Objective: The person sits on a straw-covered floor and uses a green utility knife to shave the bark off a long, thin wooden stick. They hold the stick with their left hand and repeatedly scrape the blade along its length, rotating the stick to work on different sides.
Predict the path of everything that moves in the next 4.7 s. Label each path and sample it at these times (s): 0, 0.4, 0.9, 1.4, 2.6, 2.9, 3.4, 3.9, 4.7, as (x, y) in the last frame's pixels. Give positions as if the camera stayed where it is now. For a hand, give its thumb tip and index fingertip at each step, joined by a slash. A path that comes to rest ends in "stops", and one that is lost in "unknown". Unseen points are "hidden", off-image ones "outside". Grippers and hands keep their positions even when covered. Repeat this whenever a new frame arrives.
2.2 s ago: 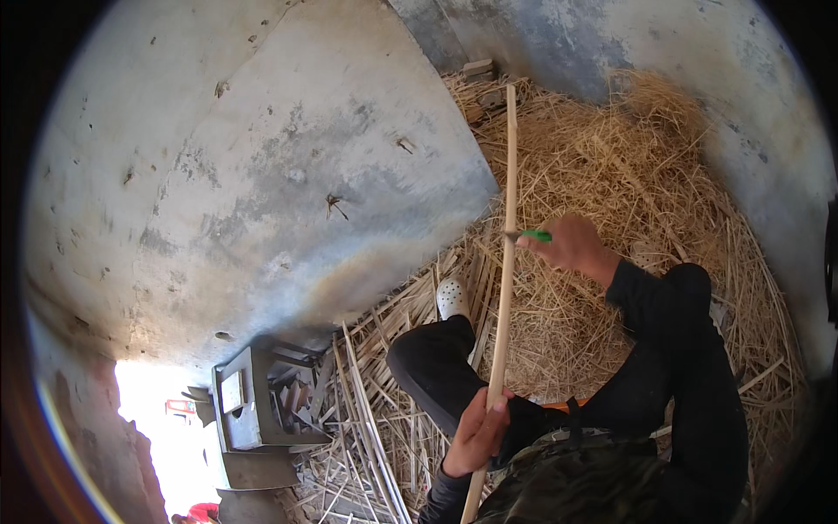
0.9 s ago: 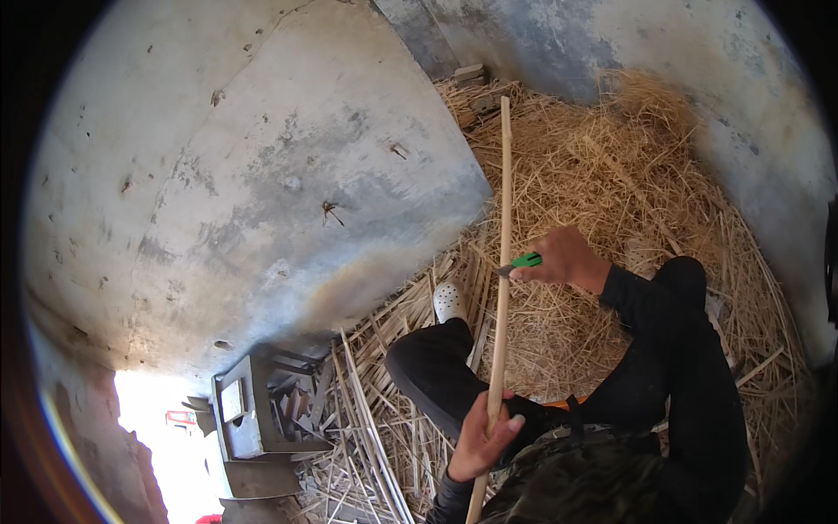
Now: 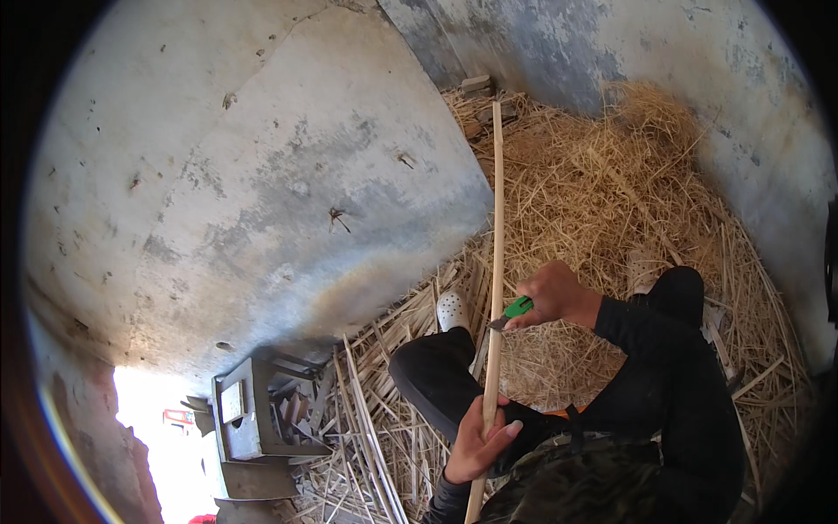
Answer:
long thin wooden stick: (496, 309) (503, 309) (517, 315) (558, 314) (503, 291) (518, 295) (544, 304) (557, 307) (492, 310)
green utility knife: (515, 310) (518, 308) (538, 247) (611, 157) (518, 305) (538, 242) (567, 175) (587, 188) (523, 275)
left hand: (518, 421)/(507, 402) (518, 434)/(509, 415) (524, 455)/(513, 436) (520, 482)/(517, 480) (495, 391)/(511, 396) (510, 399)/(520, 403) (519, 460)/(519, 459) (519, 455)/(518, 457) (488, 402)/(502, 408)
right hand: (510, 333)/(542, 300) (515, 327)/(545, 306) (528, 262)/(560, 258) (598, 160)/(625, 180) (514, 311)/(545, 297) (525, 253)/(560, 256) (558, 181)/(586, 196) (579, 196)/(606, 192) (515, 298)/(547, 292)

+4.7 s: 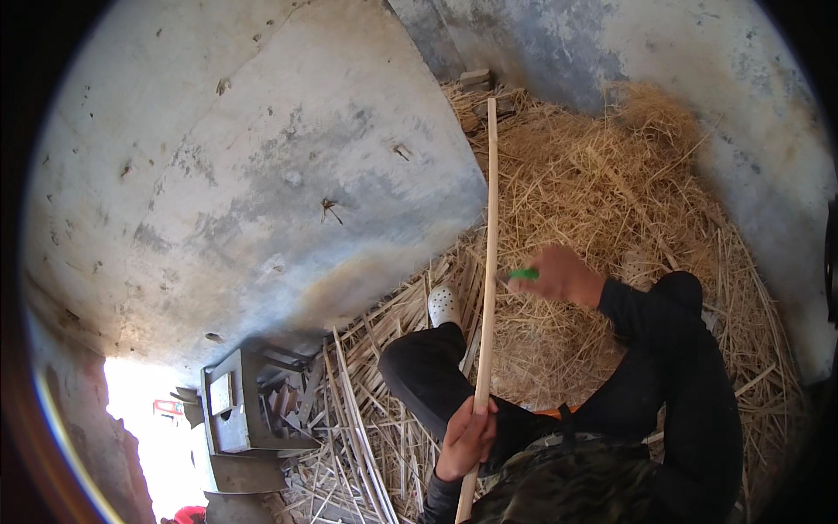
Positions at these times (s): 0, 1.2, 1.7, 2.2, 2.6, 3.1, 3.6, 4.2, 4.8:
long thin wooden stick: (488, 309) (512, 308) (497, 319) (493, 312) (492, 311) (503, 315) (510, 311) (501, 306) (502, 310)
green utility knife: (521, 274) (539, 219) (525, 251) (507, 317) (508, 310) (521, 283) (534, 229) (521, 281) (519, 278)
left hand: (482, 403)/(496, 410) (503, 421)/(508, 425) (485, 429)/(497, 433) (494, 417)/(492, 418) (511, 428)/(492, 420) (520, 444)/(500, 429) (523, 458)/(503, 436) (510, 428)/(502, 419) (514, 427)/(494, 390)
right hand: (512, 297)/(544, 292) (529, 228)/(559, 239) (515, 262)/(549, 265) (504, 334)/(537, 317) (508, 317)/(535, 306) (516, 301)/(548, 287) (527, 238)/(560, 235) (515, 302)/(551, 286) (512, 291)/(547, 283)

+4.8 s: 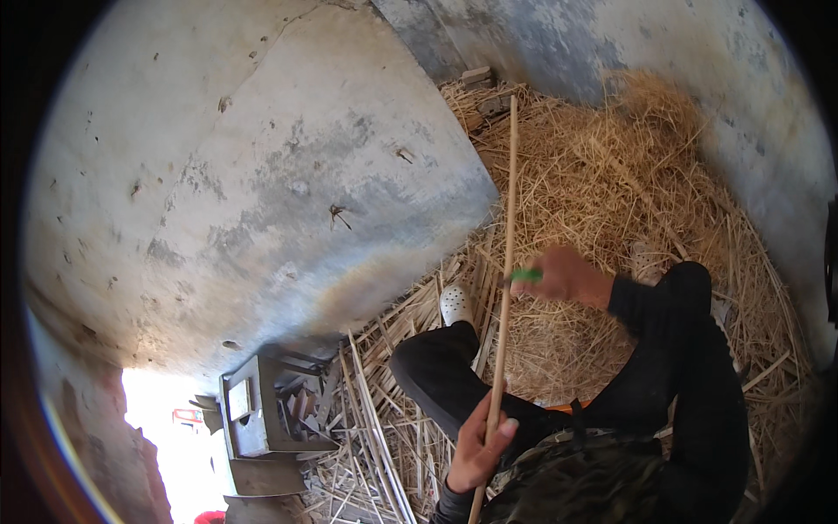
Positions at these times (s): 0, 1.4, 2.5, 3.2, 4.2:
long thin wooden stick: (505, 308) (533, 322) (497, 308) (499, 317) (512, 323)
green utility knife: (524, 275) (559, 196) (515, 308) (521, 276) (538, 237)
left hand: (518, 424)/(500, 387) (538, 458)/(514, 409) (492, 421)/(496, 389) (494, 425)/(494, 396) (506, 438)/(498, 410)
right hand: (517, 289)/(553, 279) (548, 200)/(581, 214) (511, 328)/(544, 306) (512, 286)/(549, 283) (528, 240)/(563, 252)

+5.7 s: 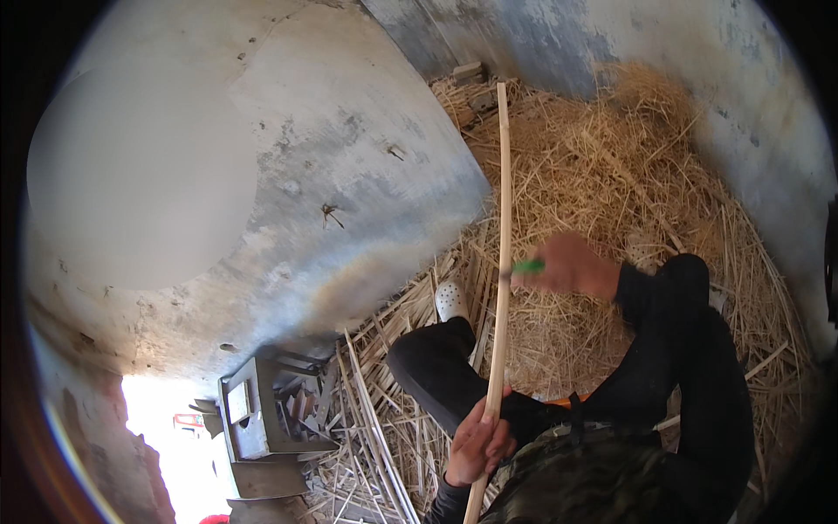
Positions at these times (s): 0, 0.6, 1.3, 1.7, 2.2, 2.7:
long thin wooden stick: (503, 303) (498, 310) (526, 314) (537, 308) (496, 306) (496, 315)
green utility knife: (525, 267) (518, 263) (559, 163) (566, 158) (519, 281) (518, 255)
left hand: (485, 410)/(504, 386) (489, 413)/(508, 396) (506, 439)/(523, 424) (507, 434)/(528, 422) (490, 406)/(503, 389) (493, 413)/(497, 393)
right hand: (516, 280)/(554, 268) (510, 285)/(547, 269) (547, 169)/(581, 180) (560, 166)/(593, 172) (511, 295)/(543, 282) (508, 269)/(545, 262)

